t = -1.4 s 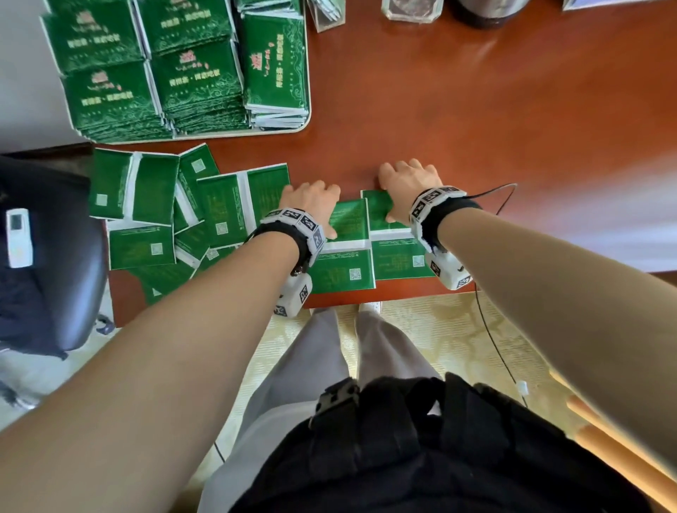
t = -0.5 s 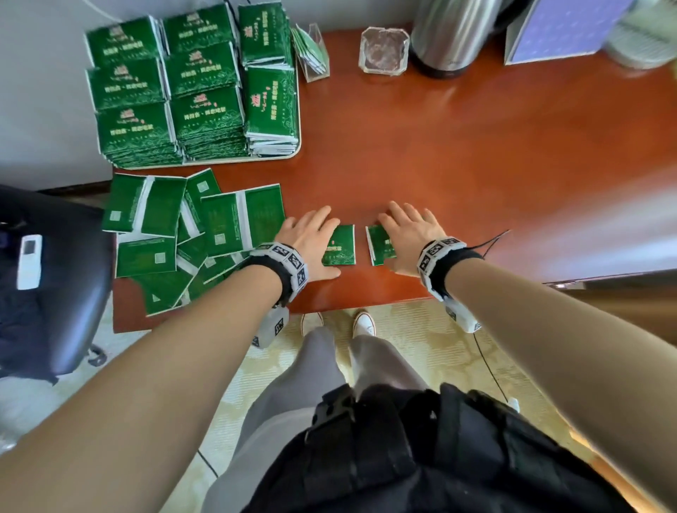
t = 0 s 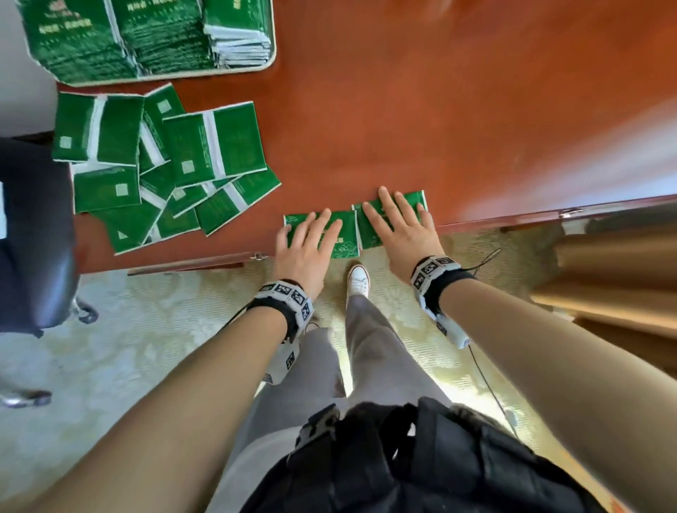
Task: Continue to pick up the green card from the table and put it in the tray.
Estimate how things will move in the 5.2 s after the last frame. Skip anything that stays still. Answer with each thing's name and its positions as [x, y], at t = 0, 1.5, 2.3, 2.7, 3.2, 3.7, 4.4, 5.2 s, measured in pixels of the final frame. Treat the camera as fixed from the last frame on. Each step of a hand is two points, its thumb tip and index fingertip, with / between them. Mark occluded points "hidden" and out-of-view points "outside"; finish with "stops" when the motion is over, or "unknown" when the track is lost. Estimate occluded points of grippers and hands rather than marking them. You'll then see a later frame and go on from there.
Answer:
green card: [320, 234] outside outside outside outside outside stops
green card: [391, 219] outside outside outside outside outside stops
left hand: [308, 265]/[335, 221] outside outside outside outside outside [112, 129]/[133, 141] [80, 128]/[46, 121]
right hand: [397, 246]/[371, 202] outside outside outside outside outside [226, 124]/[235, 133] [237, 148]/[268, 128]

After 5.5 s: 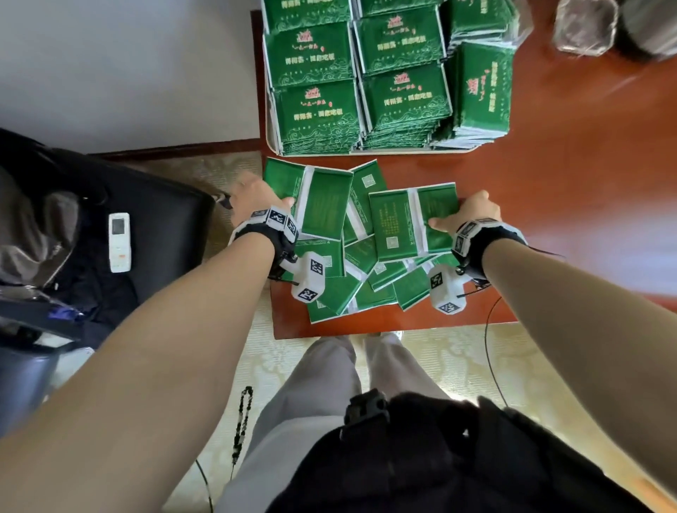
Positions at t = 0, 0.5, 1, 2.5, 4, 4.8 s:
green card: [307, 199] [313, 195] [437, 216] [534, 274] [360, 122] [310, 43]
green card: [415, 221] [425, 221] [519, 219] [611, 286] [449, 100] [395, 36]
left hand: [291, 200]/[250, 182] [299, 198]/[288, 202] [430, 220]/[406, 212] [555, 313]/[547, 254] [327, 156]/[368, 82] [297, 72]/[327, 3]
right hand: [430, 220]/[470, 210] [447, 221]/[467, 216] [560, 217]/[566, 202] [571, 311]/[596, 259] [514, 126]/[471, 53] [412, 46]/outside

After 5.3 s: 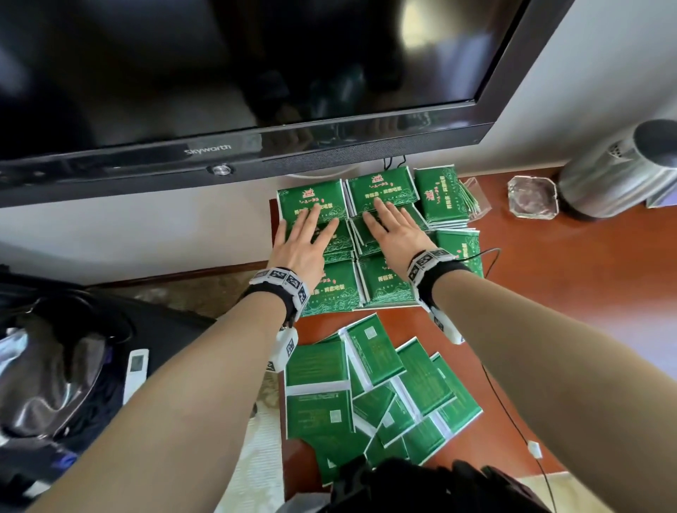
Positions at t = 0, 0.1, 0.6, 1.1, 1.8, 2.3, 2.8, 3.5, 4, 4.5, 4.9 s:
green card: [317, 387] [317, 387] [317, 387] [317, 387] [317, 387] [325, 382] [326, 381] [387, 393] [478, 386] [520, 401] [512, 424]
green card: [365, 352] [365, 352] [365, 352] [365, 352] [365, 352] [365, 350] [360, 351] [459, 396] [565, 390] [613, 391] [594, 419]
left hand: [313, 257]/[336, 216] [317, 256]/[338, 217] [333, 262]/[335, 219] [341, 337]/[351, 316] [312, 379]/[318, 383] [327, 371]/[318, 334] [326, 370]/[315, 341] [382, 377]/[372, 364] [475, 369]/[469, 365] [520, 389]/[514, 372] [546, 460]/[526, 405]
right hand: [403, 244]/[366, 208] [401, 245]/[363, 209] [385, 253]/[370, 214] [426, 324]/[417, 315] [407, 385]/[407, 386] [384, 342]/[393, 325] [368, 340]/[382, 329] [495, 385]/[484, 377] [580, 360]/[580, 360] [625, 369]/[605, 357] [569, 449]/[568, 396]

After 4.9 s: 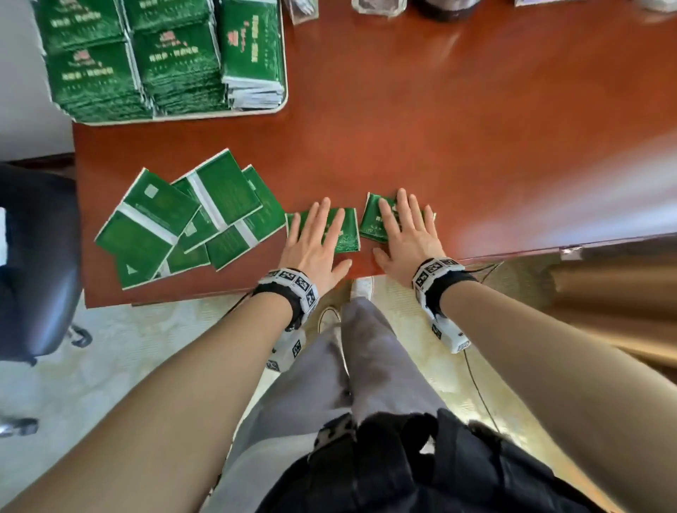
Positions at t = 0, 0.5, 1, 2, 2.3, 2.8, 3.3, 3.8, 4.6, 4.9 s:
green card: [323, 231] [327, 276] [315, 213] outside outside [25, 19] [67, 47] [81, 62] stops
green card: [397, 219] [400, 271] [414, 210] outside outside outside [162, 31] [169, 36] stops
green card: [147, 222] [147, 222] [147, 222] [147, 222] [147, 222] [147, 222] [147, 222] [147, 222] [161, 225] [159, 221]
left hand: [351, 262]/[338, 213] [319, 296]/[344, 254] [261, 220]/[299, 155] outside outside [21, 62]/outside [70, 80]/[87, 13] [138, 151]/[150, 111] [158, 220]/[189, 180] [164, 209]/[176, 184]
right hand: [375, 252]/[384, 204] [404, 291]/[385, 251] [450, 215]/[408, 178] outside outside [154, 11]/outside [200, 59]/[148, 16] [183, 93]/[175, 63] [227, 188]/[261, 174] [234, 182]/[258, 170]

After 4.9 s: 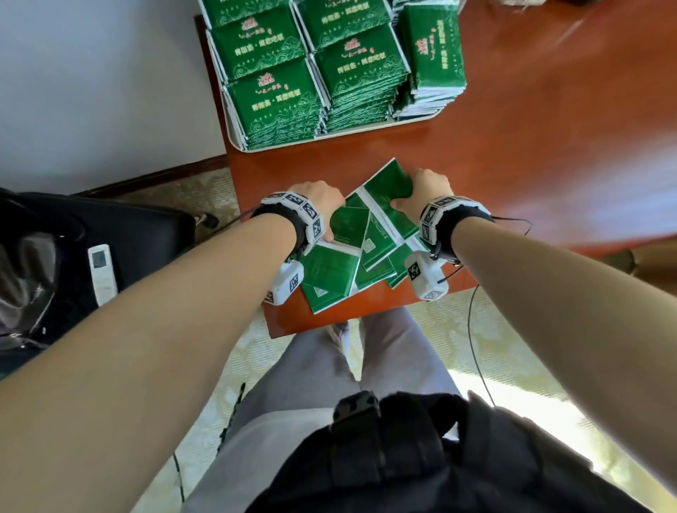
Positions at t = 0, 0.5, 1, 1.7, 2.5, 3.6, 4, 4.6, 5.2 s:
green card: [335, 248] [427, 199] [517, 184] [510, 250] [588, 181] [441, 22] [428, 34] [415, 33] [437, 43]
green card: [383, 209] [494, 208] [598, 168] [582, 235] [675, 158] outside outside outside outside
left hand: [332, 235]/[332, 208] [422, 186]/[419, 179] [499, 170]/[495, 164] [518, 294]/[512, 240] [543, 193]/[551, 169] [439, 43]/outside [452, 47]/[419, 13] [449, 35]/[415, 16] [514, 122]/[501, 81]
right hand: [395, 199]/[411, 184] [521, 184]/[505, 184] [611, 146]/[592, 145] [560, 275]/[566, 217] outside/[667, 152] outside outside outside [520, 19]/[506, 36]

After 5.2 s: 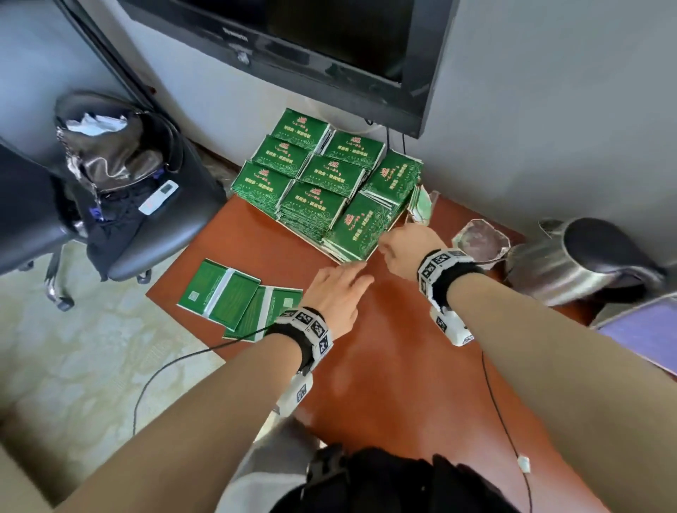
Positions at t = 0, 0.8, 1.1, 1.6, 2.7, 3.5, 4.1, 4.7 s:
green card: [219, 293] [219, 293] [225, 294] [229, 299] [199, 322] [102, 278] outside [142, 83]
green card: [264, 312] [264, 312] [269, 315] [263, 331] [254, 353] [124, 344] outside [171, 100]
left hand: [349, 304]/[365, 275] [206, 289]/[211, 274] [215, 292]/[187, 270] [214, 297]/[209, 273] [192, 346]/[208, 317] [68, 266]/[112, 253] outside [105, 81]/[142, 73]
right hand: [390, 251]/[386, 254] [284, 328]/[283, 323] [280, 314]/[312, 315] [268, 329]/[291, 331] [237, 375]/[253, 340] [135, 378]/[153, 315] outside [196, 131]/[204, 97]

